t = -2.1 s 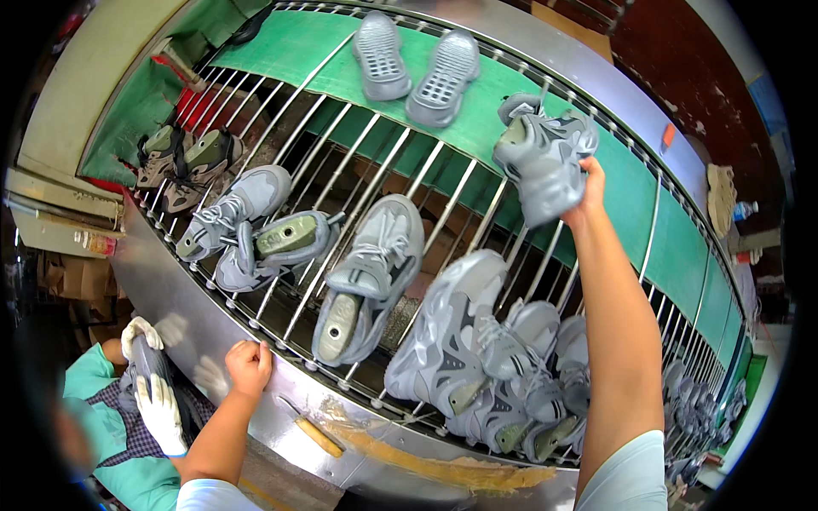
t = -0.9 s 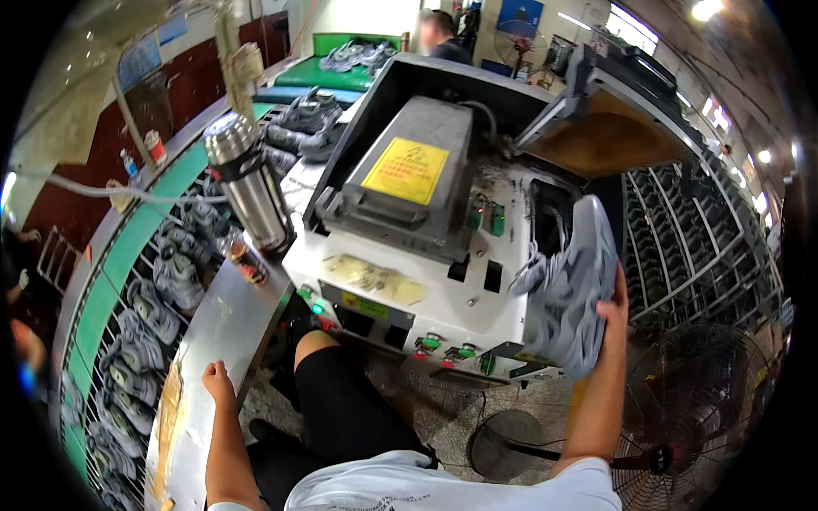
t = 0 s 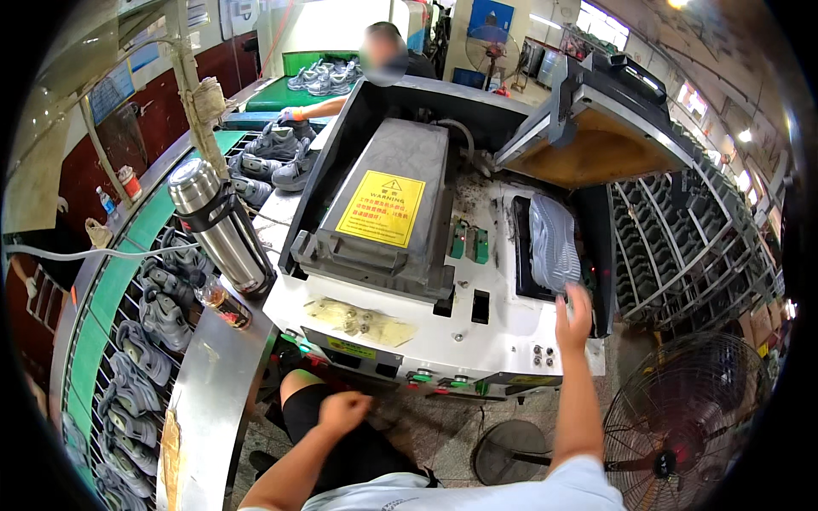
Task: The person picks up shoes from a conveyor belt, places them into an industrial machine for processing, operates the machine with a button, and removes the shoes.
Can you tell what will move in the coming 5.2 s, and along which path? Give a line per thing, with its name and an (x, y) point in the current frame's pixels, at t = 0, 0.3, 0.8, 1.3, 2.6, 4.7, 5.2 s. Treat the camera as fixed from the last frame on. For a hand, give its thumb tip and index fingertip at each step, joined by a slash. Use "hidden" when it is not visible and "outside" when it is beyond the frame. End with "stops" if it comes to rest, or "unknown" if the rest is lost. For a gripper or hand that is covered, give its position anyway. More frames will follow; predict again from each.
grey sneaker: hidden hidden hidden hidden (418, 218) outside outside
left hand: (366, 402)/(362, 406) (465, 391)/(462, 393) (295, 383)/(296, 383) (201, 426)/(205, 434) (204, 432)/(209, 438) outside outside
right hand: (562, 305)/(571, 296) (585, 385)/(577, 391) (412, 420)/(416, 422) (398, 421)/(403, 420) (390, 193)/(403, 172) unknown

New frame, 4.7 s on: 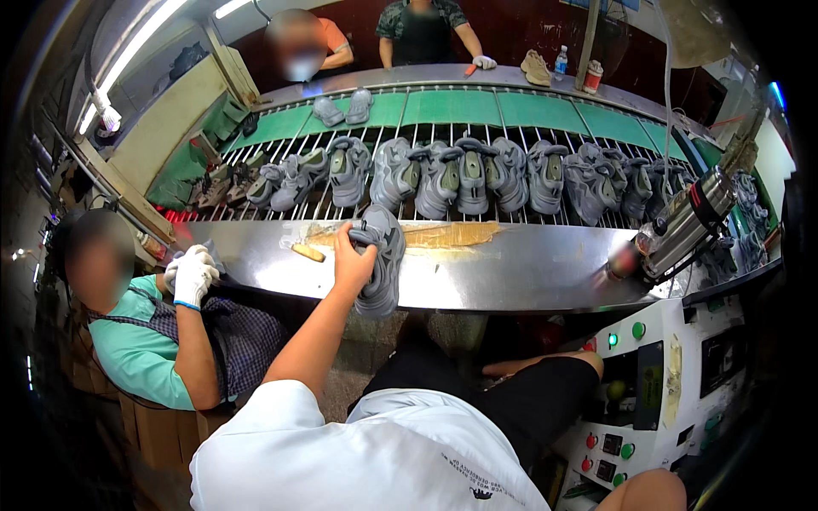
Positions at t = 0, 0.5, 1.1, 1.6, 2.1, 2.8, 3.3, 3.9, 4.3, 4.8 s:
grey sneaker: hidden hidden hidden hidden hidden hidden (602, 332) (408, 253) (410, 244) (421, 243)
left hand: (369, 247)/(349, 225) (369, 251)/(345, 226) (363, 250)/(344, 224) (361, 246)/(345, 222) (345, 238)/(333, 215) (514, 337)/(520, 328) (561, 355)/(575, 325) (398, 252)/(379, 227) (401, 253)/(369, 231) (416, 256)/(397, 228)

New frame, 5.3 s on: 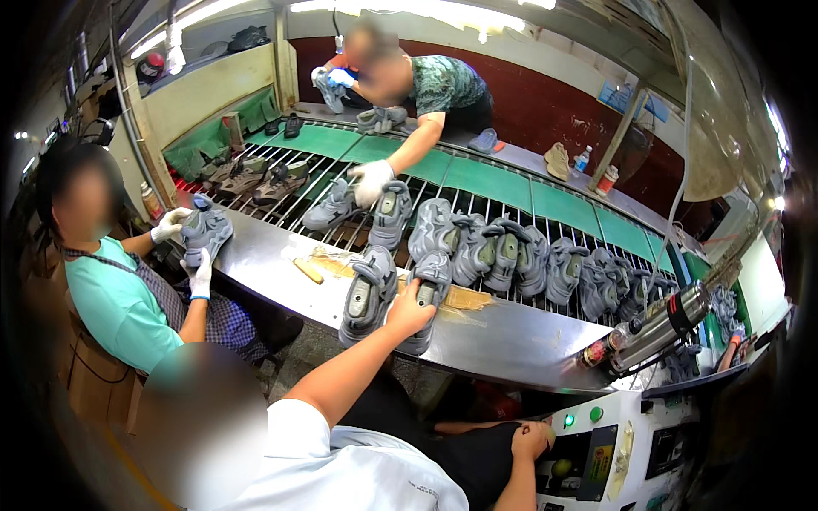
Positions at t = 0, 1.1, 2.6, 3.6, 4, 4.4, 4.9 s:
grey sneaker: (204, 233) (337, 230) outside hidden hidden hidden hidden
left hand: (429, 306)/(413, 278) (329, 266)/(323, 252) outside (512, 497)/(511, 494) (510, 499)/(509, 495) (509, 497)/(508, 494) outside

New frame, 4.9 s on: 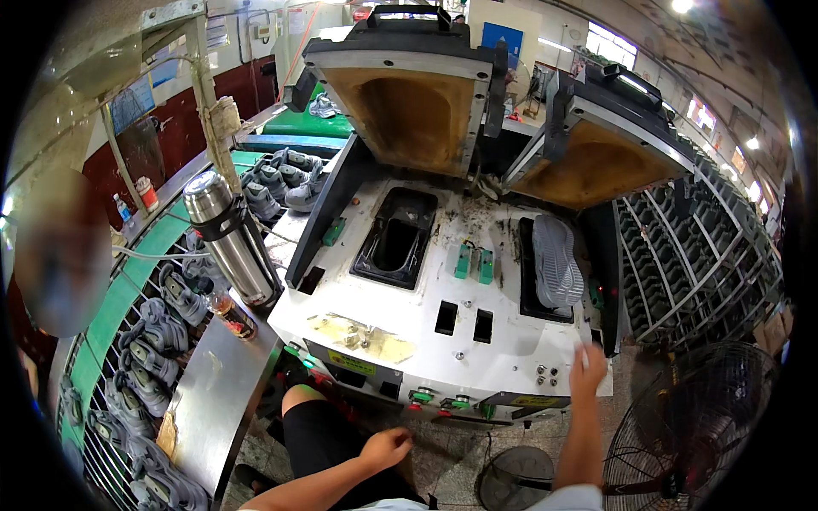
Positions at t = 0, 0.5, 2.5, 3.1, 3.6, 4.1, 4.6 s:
grey sneaker: (169, 483) (169, 483) (118, 448) stops
grey sneaker: (147, 498) (147, 498) (111, 462) (119, 462) stops
left hand: (411, 441)/(409, 436) (412, 423)/(416, 420) (130, 480)/(111, 475) (167, 487)/(155, 489) (148, 487)/(143, 488) unknown
right hand: (579, 351)/(581, 347) (529, 415)/(528, 413) (131, 469)/(116, 440) (126, 427)/(113, 401) (165, 442)/(164, 437) (240, 421)/(245, 419) (246, 435)/(250, 429)

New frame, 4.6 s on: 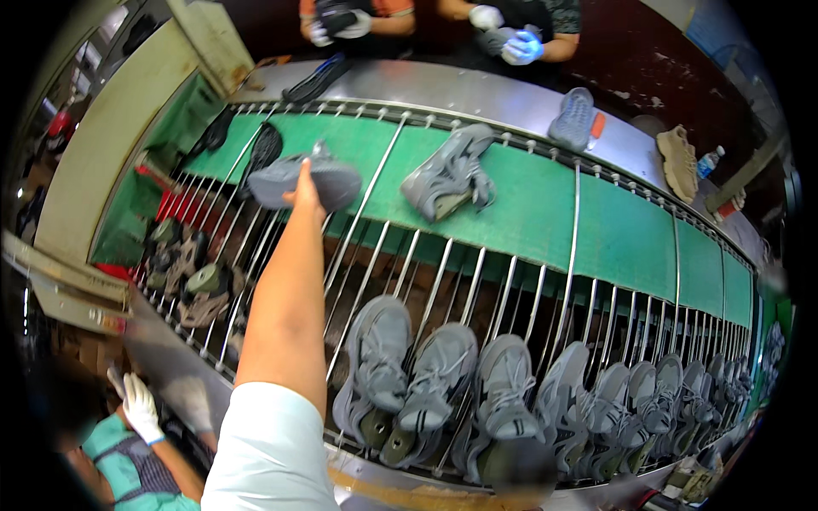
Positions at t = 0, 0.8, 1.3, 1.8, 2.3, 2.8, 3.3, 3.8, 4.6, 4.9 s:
grey sneaker: (304, 183) (285, 443) outside hidden hidden hidden hidden hidden hidden hidden
left hand: (310, 161)/(289, 195) (283, 449)/(339, 436) outside outside outside outside outside outside unknown
right hand: outside (526, 509)/outside outside unknown

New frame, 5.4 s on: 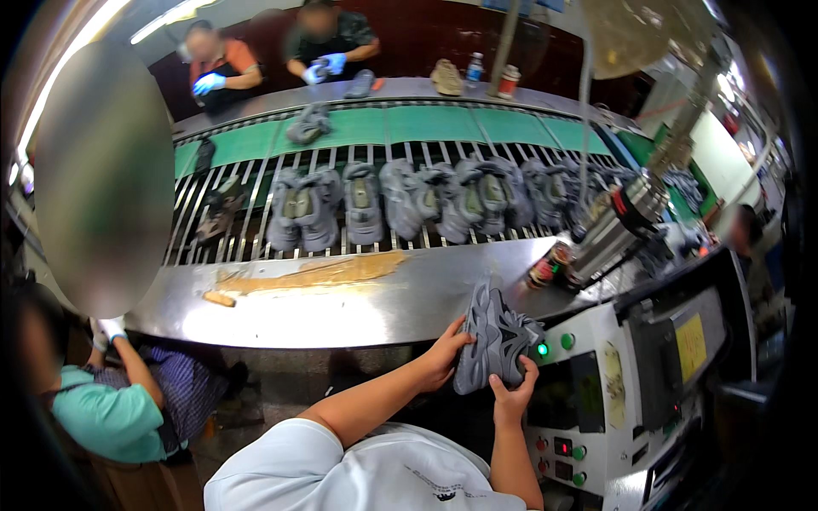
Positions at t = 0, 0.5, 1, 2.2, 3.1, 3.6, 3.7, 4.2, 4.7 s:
grey sneaker: (492, 339) (265, 283) (250, 209) (250, 194) (251, 209) stops
left hand: (474, 335)/(473, 317) (265, 294)/(284, 277) (240, 245)/(249, 244) (249, 213)/(228, 210) (302, 271)/(301, 276) (367, 276)/(362, 282) stops
right hand: (491, 379)/(519, 359) (460, 380)/(472, 361) (485, 401)/(496, 383) (579, 244)/(595, 235) (522, 374)/(527, 371) (478, 449)/(478, 450) (476, 451)/(476, 451) (475, 454)/(475, 456) (482, 454)/(484, 454)

